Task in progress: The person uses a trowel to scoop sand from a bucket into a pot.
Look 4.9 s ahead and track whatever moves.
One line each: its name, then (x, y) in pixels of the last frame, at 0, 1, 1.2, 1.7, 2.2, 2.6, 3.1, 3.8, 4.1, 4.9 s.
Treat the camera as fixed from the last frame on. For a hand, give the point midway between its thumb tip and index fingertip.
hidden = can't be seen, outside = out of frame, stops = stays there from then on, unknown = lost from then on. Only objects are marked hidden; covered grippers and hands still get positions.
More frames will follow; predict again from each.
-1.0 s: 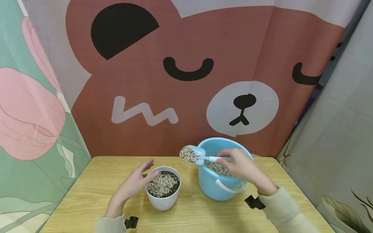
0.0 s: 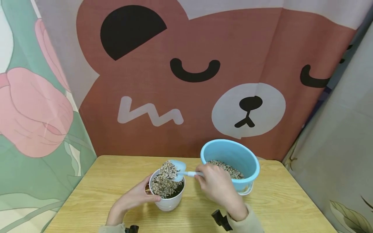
light blue plastic trowel: (181, 172) (176, 180) (175, 181) (175, 182) (175, 182) (176, 181) (177, 181) (178, 180) stops
right hand: (197, 177) (189, 184) (188, 184) (188, 183) (190, 183) (191, 182) (193, 180) (193, 178) (193, 177) (195, 176)

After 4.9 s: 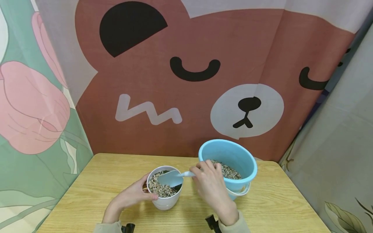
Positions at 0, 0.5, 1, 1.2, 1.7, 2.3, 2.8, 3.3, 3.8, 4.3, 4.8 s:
light blue plastic trowel: (177, 177) (179, 174) (183, 168) (188, 162) (210, 154) (231, 153) (231, 158) (231, 159) stops
left hand: (158, 184) (159, 184) (158, 184) (158, 184) (158, 177) (181, 158) (199, 155) (207, 155) stops
right hand: (193, 175) (194, 172) (200, 169) (206, 166) (227, 159) (248, 157) (246, 159) (245, 158) (244, 159) stops

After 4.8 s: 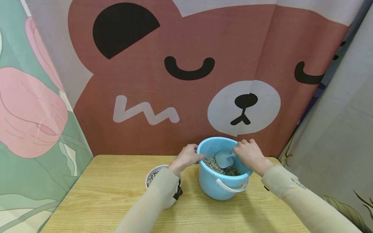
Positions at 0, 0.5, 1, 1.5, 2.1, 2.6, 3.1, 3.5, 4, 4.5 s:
light blue plastic trowel: (227, 158) (226, 156) (220, 158) (226, 169) (225, 161) (229, 152) (229, 149) (223, 148) (207, 151) (191, 157)
left hand: (205, 154) (204, 154) (203, 154) (204, 154) (204, 154) (204, 153) (203, 153) (201, 149) (173, 150) (155, 170)
right hand: (240, 154) (238, 153) (232, 156) (236, 166) (239, 159) (244, 155) (244, 153) (238, 151) (223, 155) (207, 161)

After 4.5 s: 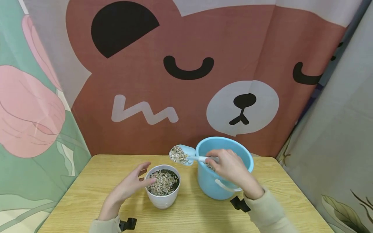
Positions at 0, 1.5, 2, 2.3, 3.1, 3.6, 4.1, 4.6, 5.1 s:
light blue plastic trowel: (191, 157) (177, 171) (171, 174) (172, 173) (174, 170) (173, 167) stops
left hand: (154, 169) (156, 183) stops
right hand: (206, 161) (188, 175) (183, 177) (184, 177) (186, 172) (186, 169) (186, 168) stops

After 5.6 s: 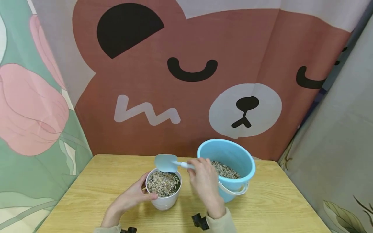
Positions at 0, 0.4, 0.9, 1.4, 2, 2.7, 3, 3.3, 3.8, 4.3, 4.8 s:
light blue plastic trowel: (174, 164) (175, 161) (189, 155) (214, 146) (228, 156) (230, 159) (228, 158) stops
left hand: (156, 183) (157, 183) (155, 178) (168, 162) (200, 157) (207, 155) (207, 154) (206, 154) (203, 154) (203, 157) (203, 158)
right hand: (188, 167) (190, 165) (204, 160) (228, 152) (241, 160) (242, 159) (241, 157) (240, 156) (241, 156) (241, 155) (239, 159)

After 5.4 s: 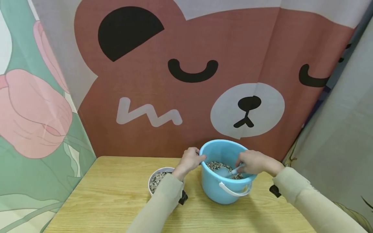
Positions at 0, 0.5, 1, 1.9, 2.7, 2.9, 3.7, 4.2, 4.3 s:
light blue plastic trowel: (228, 172) (225, 166) (229, 161) (231, 154) (202, 161) (195, 165) (178, 177) stops
left hand: (205, 158) (205, 157) (206, 156) (204, 155) (165, 167) (161, 172) (157, 183) stops
right hand: (238, 172) (239, 167) (244, 164) (245, 158) (216, 167) (209, 171) (189, 183) (191, 183) (192, 184)

